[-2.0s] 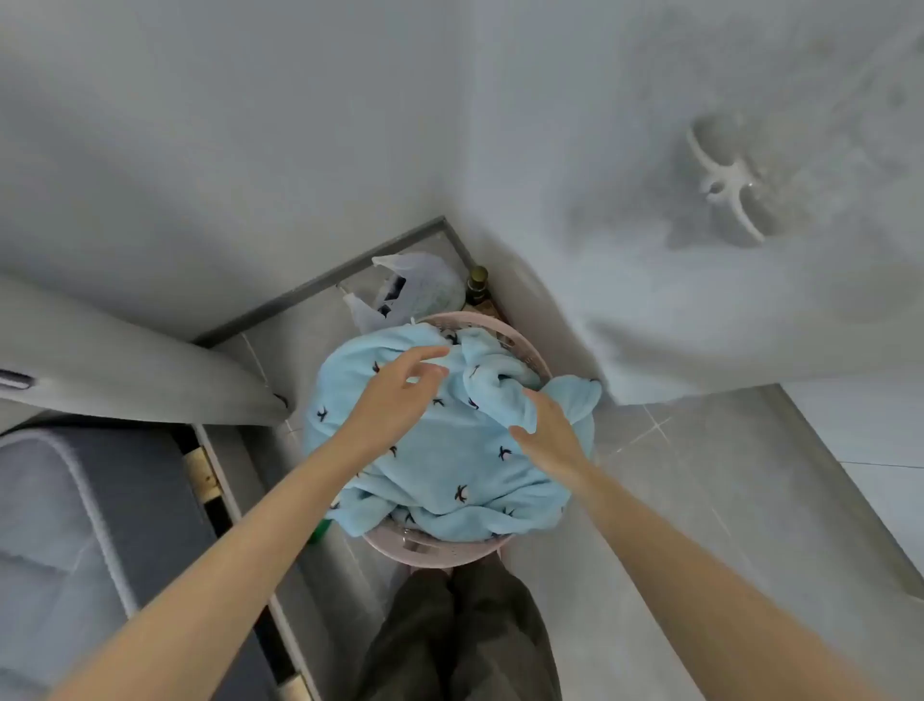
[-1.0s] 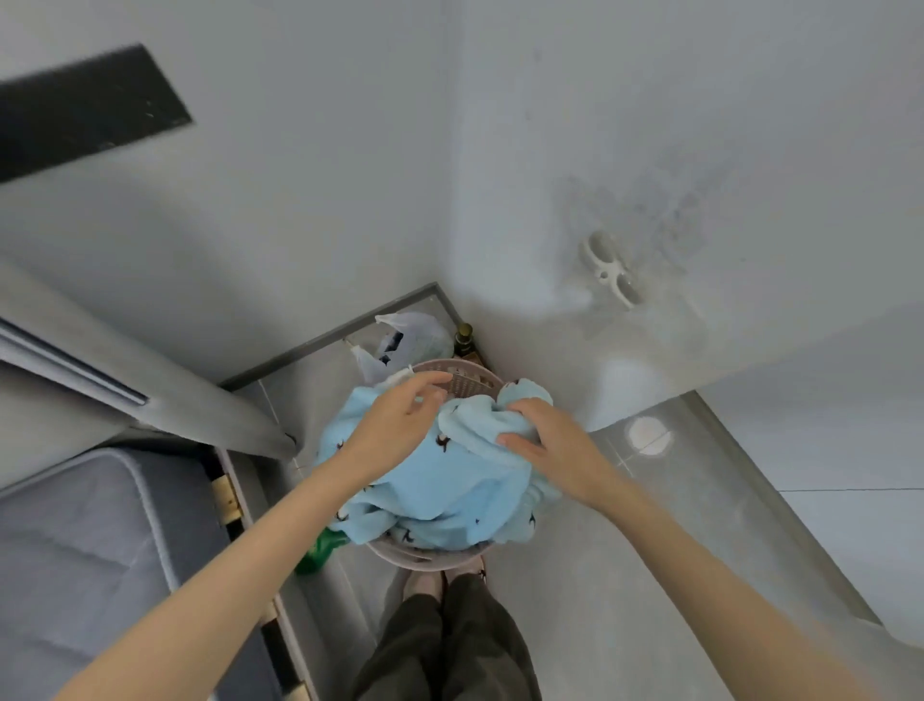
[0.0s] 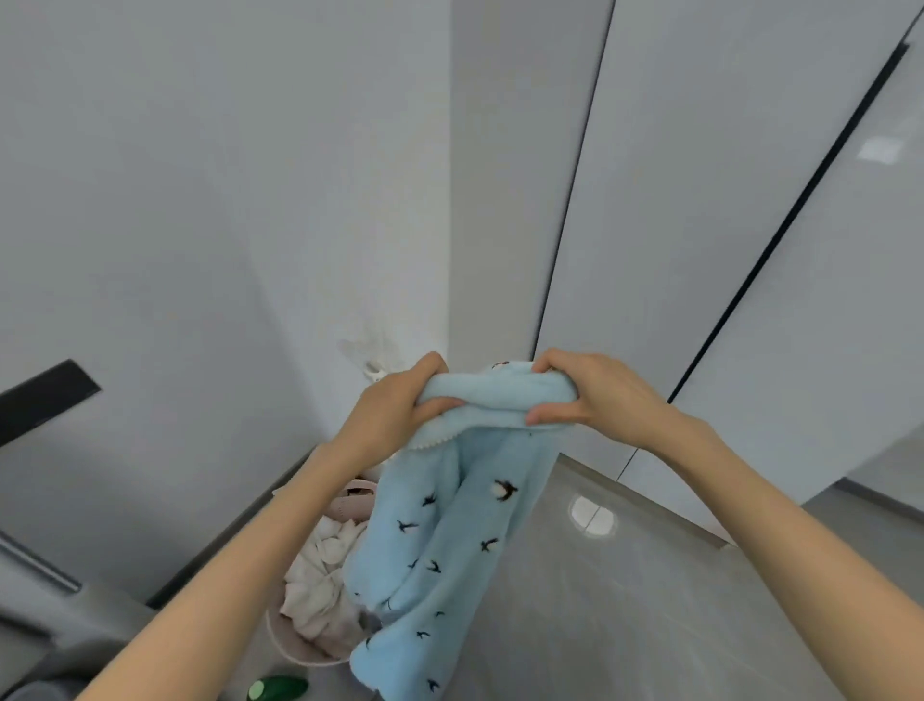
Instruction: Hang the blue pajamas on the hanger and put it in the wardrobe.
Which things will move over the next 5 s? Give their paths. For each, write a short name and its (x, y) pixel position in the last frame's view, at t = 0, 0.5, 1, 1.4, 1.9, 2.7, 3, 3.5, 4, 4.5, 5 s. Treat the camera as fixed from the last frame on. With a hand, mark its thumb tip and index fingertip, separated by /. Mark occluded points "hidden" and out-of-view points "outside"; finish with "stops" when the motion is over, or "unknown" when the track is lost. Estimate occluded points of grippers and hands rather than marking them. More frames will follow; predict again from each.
light blue patterned pajama top: (450, 520) (649, 533) (729, 557) (690, 507) (709, 501) (656, 447) (625, 397) (656, 317) (693, 259) (685, 259) (678, 301)
white wardrobe door with black handle: (808, 318) (808, 318) (808, 318) (808, 318) (808, 318) (808, 318) (808, 318) (808, 318) outside outside outside
left hand: (460, 395)/(438, 391) (658, 363)/(635, 379) (734, 363)/(720, 360) (767, 345)/(759, 350) (721, 357)/(733, 344) (768, 280)/(775, 276) (697, 223)/(697, 226) (720, 208)/(722, 209) (731, 178)/(721, 176) (732, 174)/(721, 171) (763, 202)/(751, 199)
right hand: (521, 416)/(542, 391) (718, 362)/(718, 334) (737, 425)/(752, 390) (773, 411)/(806, 375) (841, 337)/(851, 310) (774, 345)/(777, 331) (726, 284)/(716, 283) (797, 240)/(813, 218) (785, 197)/(806, 183) (783, 194)/(808, 194) (838, 249)/(867, 257)

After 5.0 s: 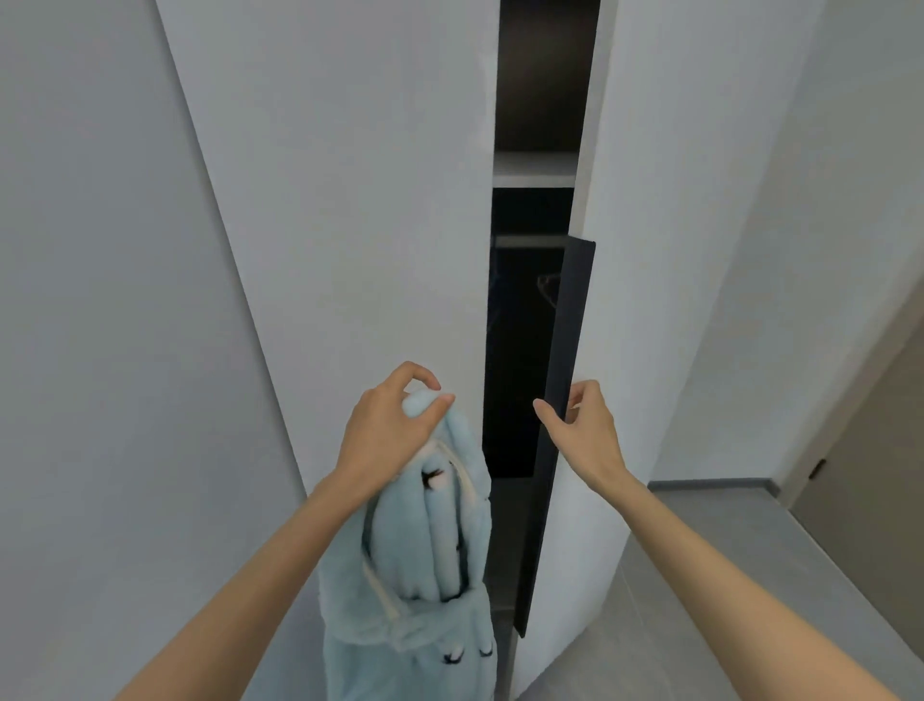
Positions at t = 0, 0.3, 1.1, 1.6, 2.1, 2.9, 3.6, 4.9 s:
light blue patterned pajama top: (411, 556) (469, 599) (732, 679) (719, 679) (547, 533) (488, 404) (504, 411) (586, 610)
white wardrobe door with black handle: (650, 332) (668, 368) (777, 380) (793, 369) stops
pink plastic hanger: hidden (578, 298) (578, 298) (578, 298) (578, 298) (564, 286) (582, 268) (626, 444)
left hand: (450, 393)/(437, 392) (522, 417)/(508, 410) (725, 449)/(712, 448) (695, 450)/(682, 447) (563, 400)/(554, 394) (507, 331)/(503, 328) (524, 333)/(523, 328) (592, 422)/(591, 428)
right hand: (538, 400)/(563, 399) (634, 449)/(669, 449) (911, 483)/outside (846, 481)/(841, 454) (624, 384)/(620, 366) (572, 327)/(583, 305) (605, 275)/(602, 277) (711, 474)/(686, 457)

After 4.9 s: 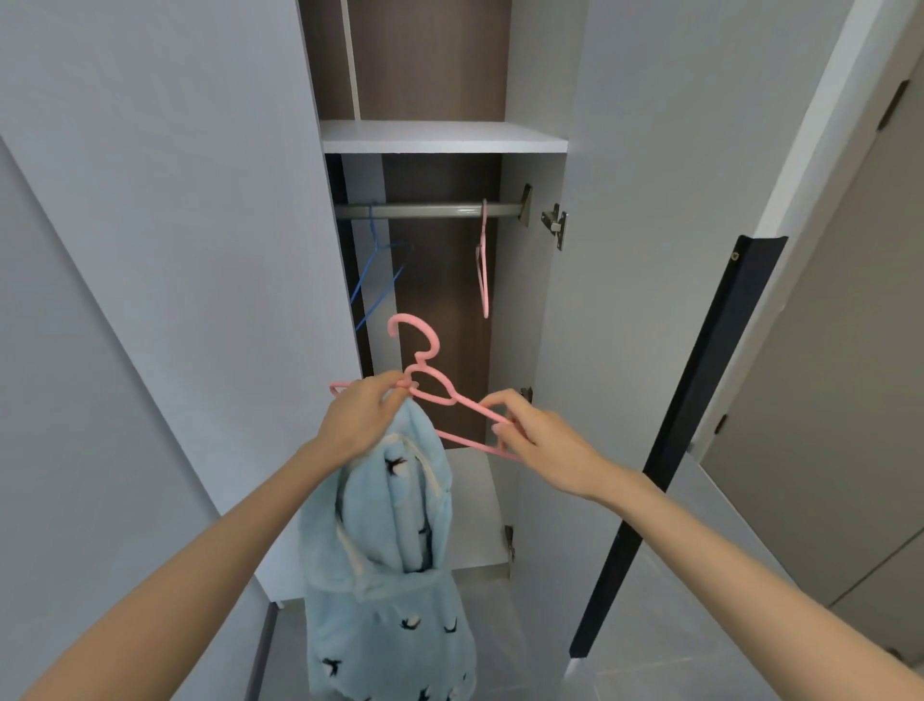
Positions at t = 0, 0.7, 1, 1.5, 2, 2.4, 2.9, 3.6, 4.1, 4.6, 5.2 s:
light blue patterned pajama top: (387, 556) (362, 579) (327, 563) (305, 526) (330, 529) (371, 526) (402, 436) (326, 493) (260, 523) (241, 494) (279, 546)
pink plastic hanger: (430, 400) (464, 423) (474, 449) (450, 447) (412, 449) (437, 436) (448, 391) (390, 332) (310, 327) (260, 316) (264, 390)
left hand: (406, 382)/(413, 388) (417, 442)/(407, 388) (355, 416)/(348, 414) (300, 378)/(300, 385) (340, 371)/(342, 368) (361, 371)/(363, 369) (404, 368)/(400, 343) (356, 336)/(354, 308) (265, 340)/(258, 314) (221, 335)/(211, 310) (227, 403)/(229, 380)
right hand: (494, 423)/(477, 409) (462, 382)/(447, 383) (468, 409)/(457, 421) (452, 405)/(432, 440) (421, 410)/(397, 423) (451, 403)/(444, 432) (472, 372)/(461, 404) (437, 363)/(434, 367) (313, 523)/(332, 479) (273, 599)/(272, 534) (421, 497)/(416, 444)

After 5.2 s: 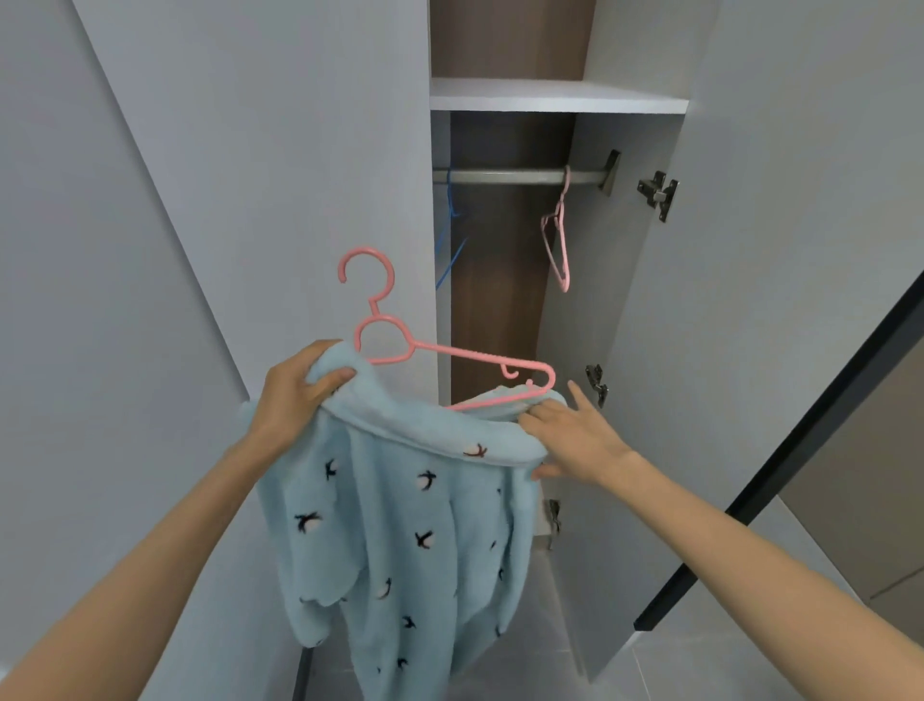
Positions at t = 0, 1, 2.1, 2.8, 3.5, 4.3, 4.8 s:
light blue patterned pajama top: (401, 513) (483, 497) (571, 489) (493, 503) (482, 482) (481, 479) (492, 468)
pink plastic hanger: (387, 358) (483, 362) (561, 329) (554, 358) (555, 348) (574, 318) (536, 326)
left hand: (349, 370)/(354, 347) (443, 364)/(440, 344) (538, 380)/(486, 300) (499, 336)/(504, 316) (477, 366)/(465, 366) (398, 352)/(413, 328) (469, 352)/(466, 300)
right hand: (529, 471)/(520, 419) (523, 413)/(539, 342) (549, 381)/(565, 346) (539, 375)/(527, 367) (532, 335)/(534, 340) (554, 303)/(563, 300) (511, 314)/(509, 312)

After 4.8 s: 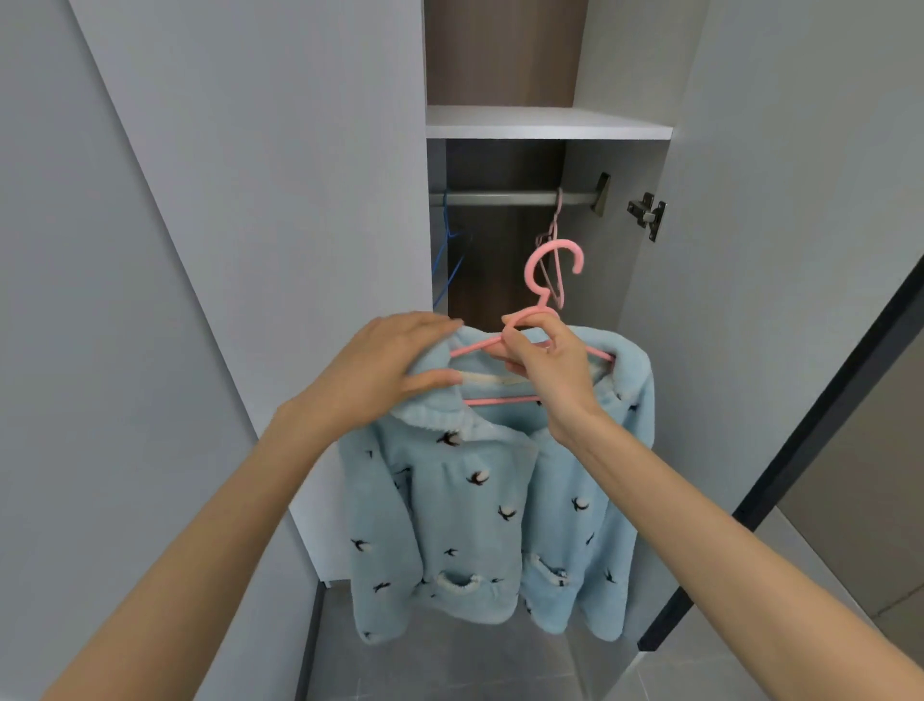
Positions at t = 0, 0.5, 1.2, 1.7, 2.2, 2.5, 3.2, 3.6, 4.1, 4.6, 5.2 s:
light blue patterned pajama top: (491, 484) (477, 478) (459, 495) (466, 504) (443, 508) (451, 514) (469, 493) (498, 489) (529, 427) (520, 360) (509, 349)
pink plastic hanger: (531, 344) (498, 315) (462, 347) (470, 351) (477, 352) (463, 351) (484, 352) (520, 335) (530, 284) (523, 230) (518, 235)
left hand: (467, 370)/(463, 320) (440, 320)/(446, 343) (446, 327)/(454, 361) (460, 338)/(474, 359) (480, 345)/(483, 368) (471, 349)/(469, 371) (488, 353)/(506, 350) (521, 349)/(538, 332) (535, 294)/(548, 271) (526, 235)/(535, 224) (525, 240)/(525, 231)
right hand: (507, 332)/(505, 330) (568, 328)/(586, 311) (553, 315)/(553, 298) (551, 400)/(545, 381) (477, 423)/(490, 441) (478, 429)/(495, 450) (524, 356)/(525, 361) (523, 395)/(544, 384) (542, 325)/(553, 321) (530, 256)/(534, 249) (518, 260)/(525, 254)

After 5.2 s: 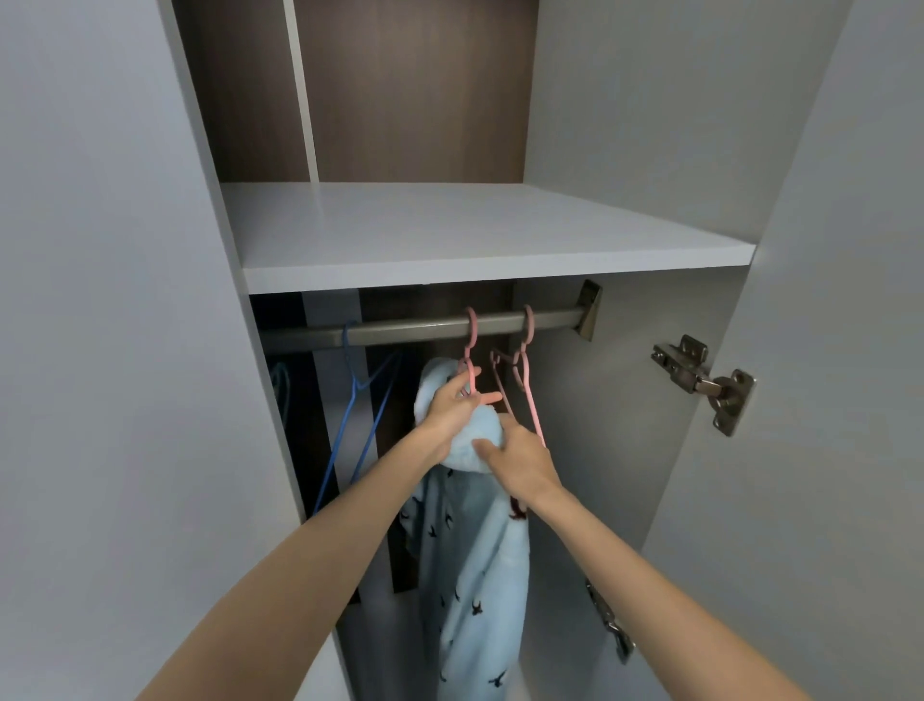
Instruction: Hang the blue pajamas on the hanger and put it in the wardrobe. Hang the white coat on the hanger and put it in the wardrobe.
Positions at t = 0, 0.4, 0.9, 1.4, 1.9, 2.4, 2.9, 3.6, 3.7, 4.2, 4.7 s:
light blue patterned pajama top: (469, 535) (472, 538) (479, 550) (474, 567) (469, 583) stops
pink plastic hanger: (521, 376) (521, 376) (522, 383) (542, 378) (552, 388) (578, 542) outside hidden hidden hidden hidden
left hand: (485, 394)/(481, 372) (477, 397)/(471, 381) (515, 472)/(516, 428) (502, 466)/(507, 426) (478, 482)/(478, 435) outside outside unknown
right hand: (477, 436)/(487, 417) (512, 421)/(503, 429) (539, 435)/(534, 440) (575, 417)/(559, 431) (592, 455)/(573, 466) outside unknown

